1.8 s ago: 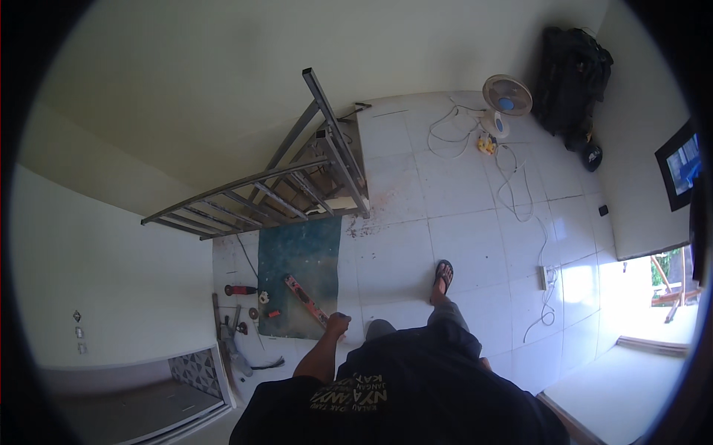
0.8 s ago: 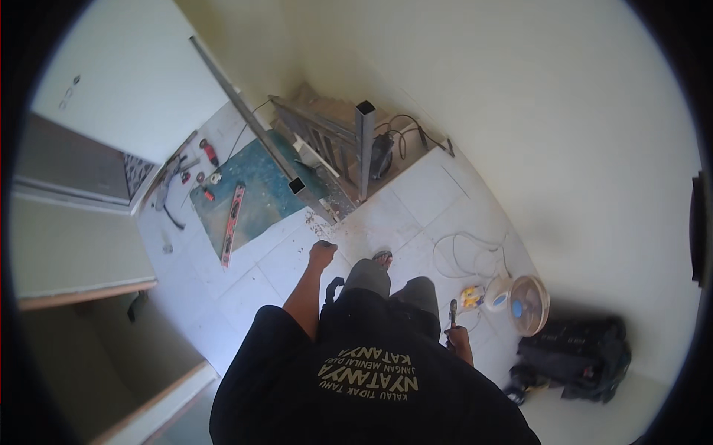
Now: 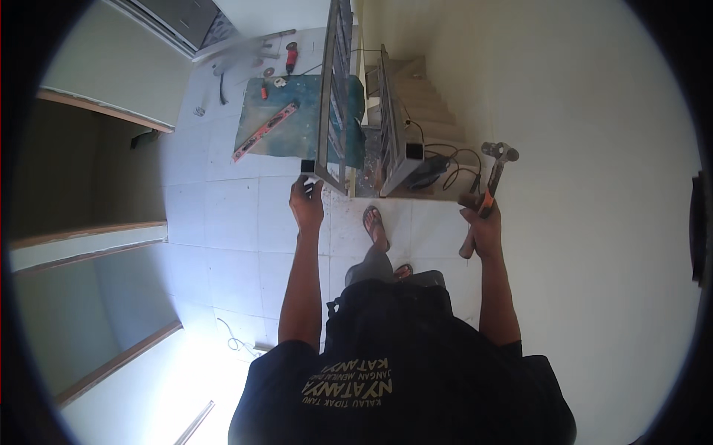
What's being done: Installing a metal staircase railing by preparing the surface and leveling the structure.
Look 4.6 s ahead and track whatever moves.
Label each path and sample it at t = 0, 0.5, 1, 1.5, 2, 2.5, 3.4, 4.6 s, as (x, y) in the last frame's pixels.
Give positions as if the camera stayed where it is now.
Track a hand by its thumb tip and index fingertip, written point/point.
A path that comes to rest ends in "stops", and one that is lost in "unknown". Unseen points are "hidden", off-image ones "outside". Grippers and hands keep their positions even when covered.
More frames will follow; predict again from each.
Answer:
hammer with orange and black handle: (487, 197) (459, 125) (413, 111) (403, 108) (399, 116) (405, 111) (494, 208) (289, 159)
left hand: (319, 183)/(308, 175) (316, 192)/(311, 188) (320, 193)/(310, 188) (317, 190)/(309, 188) (319, 189)/(310, 186) (360, 243)/(351, 248) (305, 324)/(306, 322) (233, 201)/(227, 197)
right hand: (467, 216)/(472, 205) (445, 172)/(452, 152) (434, 162)/(428, 138) (433, 160)/(417, 135) (433, 166)/(412, 139) (429, 162)/(410, 135) (491, 221)/(498, 222) (291, 173)/(301, 173)

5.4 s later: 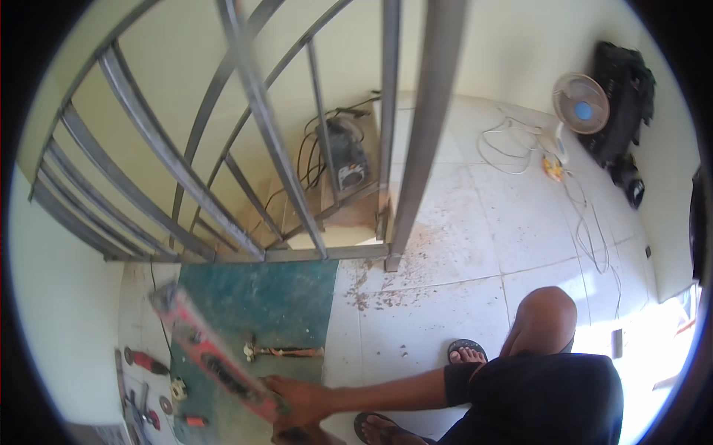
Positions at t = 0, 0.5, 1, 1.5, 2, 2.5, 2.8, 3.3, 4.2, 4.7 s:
red spirit level: (245, 384) (543, 110) (493, 74) (489, 69) (491, 68) (551, 40) (540, 20) (536, 28) (498, 87) (489, 83)
left hand: (296, 409)/(265, 414) (332, 378)/(304, 344) (397, 397)/(398, 372) (391, 385)/(389, 360) (394, 379)/(392, 353) outside outside outside outside outside
right hand: (275, 417)/(265, 379) (500, 137)/(501, 114) (457, 103)/(455, 75) (451, 112)/(456, 76) (448, 110)/(456, 74) (487, 4)/outside (473, 0)/outside (476, 9)/outside (489, 108)/(487, 72) (477, 112)/(493, 109)

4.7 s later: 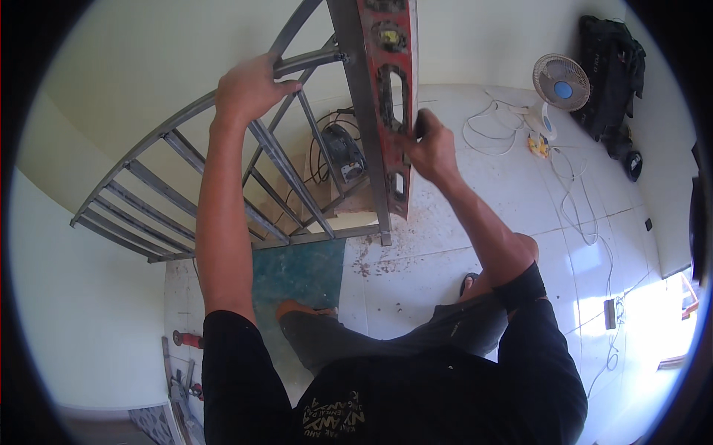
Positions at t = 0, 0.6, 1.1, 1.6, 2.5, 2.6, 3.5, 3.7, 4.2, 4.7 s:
red spirit level: (396, 125) (425, 164) (400, 166) (400, 165) (420, 161) (425, 162) (403, 166) (404, 168) (381, 215) (247, 292)
left hand: (300, 80)/(276, 70) (300, 79)/(277, 67) (295, 82)/(279, 64) (298, 85)/(278, 69) (322, 82)/(306, 69) (332, 81)/(316, 68) (301, 82)/(284, 68) (303, 81)/(285, 67) (322, 111)/(281, 57) (253, 303)/(230, 302)
right hand: (399, 138)/(415, 130) (423, 174)/(423, 156) (399, 178)/(397, 161) (411, 177)/(411, 147) (423, 169)/(421, 143) (428, 169)/(424, 143) (437, 140)/(436, 119) (402, 126)/(409, 104) (397, 173)/(411, 140) (311, 288)/(307, 272)

